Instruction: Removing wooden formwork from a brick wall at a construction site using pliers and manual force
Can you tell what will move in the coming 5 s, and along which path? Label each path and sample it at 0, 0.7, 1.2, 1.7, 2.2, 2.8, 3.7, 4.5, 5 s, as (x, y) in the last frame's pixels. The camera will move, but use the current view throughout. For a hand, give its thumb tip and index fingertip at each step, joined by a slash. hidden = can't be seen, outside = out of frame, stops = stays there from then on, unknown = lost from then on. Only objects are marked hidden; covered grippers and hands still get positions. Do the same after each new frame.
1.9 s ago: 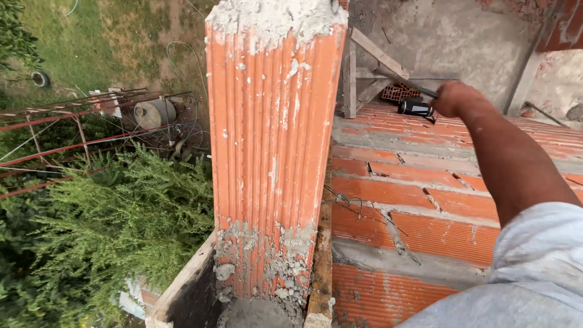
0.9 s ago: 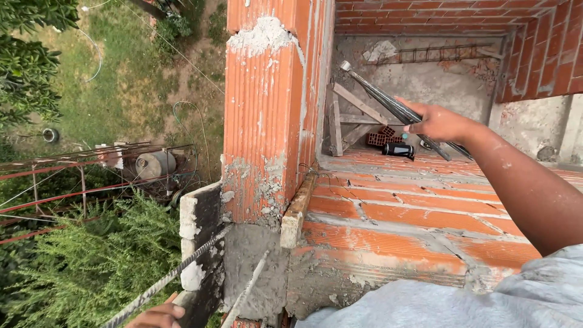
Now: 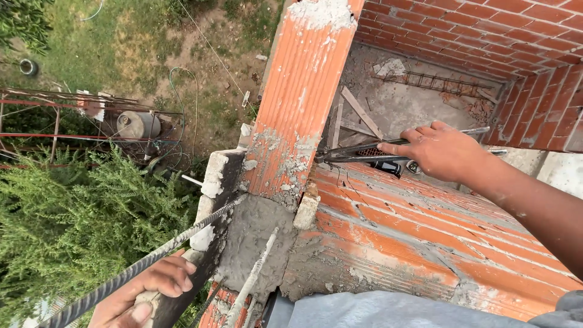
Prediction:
long metal pliers: (383, 151) (380, 128) (365, 159) (366, 159) (362, 170) (468, 29) (379, 235) (351, 258) (343, 249)
left hand: (148, 306)/(178, 296) (146, 304)/(180, 295) (152, 300)/(184, 294) (149, 304)/(184, 296) (136, 313)/(182, 303) (146, 311)/(182, 295) (156, 310)/(172, 295) (348, 196)/(344, 193) (357, 202)/(330, 207)
right hand: (421, 148)/(381, 144) (413, 128)/(366, 128) (426, 158)/(380, 152) (392, 168)/(395, 162) (368, 178)/(386, 182) (497, 26)/(528, 42) (425, 250)/(397, 230) (409, 287)/(387, 255) (391, 289)/(379, 254)

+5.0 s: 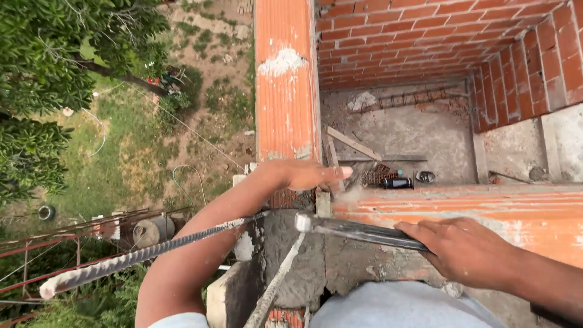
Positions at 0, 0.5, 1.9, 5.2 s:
long metal pliers: (366, 232) (388, 249) (420, 255) (420, 255)
narrow wooden plank: (322, 202) (322, 202) (347, 160) (379, 72)
left hand: (350, 169)/(339, 196) (351, 173)/(339, 199) (160, 227)/(168, 260) (239, 268)/(243, 288)
right hand: (420, 250)/(397, 224) (428, 271)/(417, 239) (350, 178)/(368, 180) (429, 120)/(423, 109)

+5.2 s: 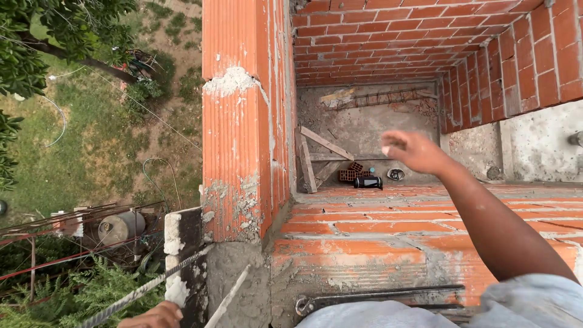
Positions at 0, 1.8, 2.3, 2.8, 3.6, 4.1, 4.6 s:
wide wooden formwork panel: (185, 260) (188, 294) (226, 252) (208, 273) (168, 308) (173, 304) (201, 285)
left hand: (170, 326)/outside (164, 293)/(189, 270) (223, 286)/(239, 289) (218, 298)/(229, 307) (213, 291)/(222, 308) (212, 295)/(225, 306) (230, 307)/(237, 305)

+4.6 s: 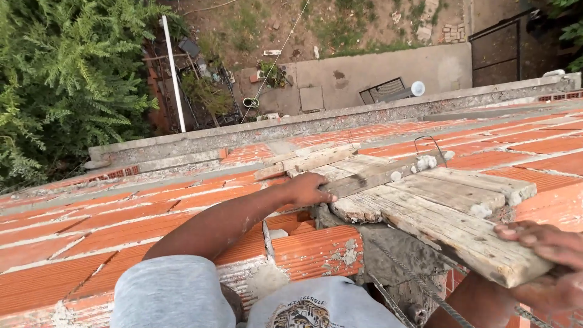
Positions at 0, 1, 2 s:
wide wooden formwork panel: (414, 199) (427, 171) (422, 153)
left hand: (336, 199)/(323, 196) (329, 189)/(320, 172) (323, 176)/(325, 165)
right hand: (570, 288)/(531, 244) outside/(514, 191) (546, 179)/(495, 167)

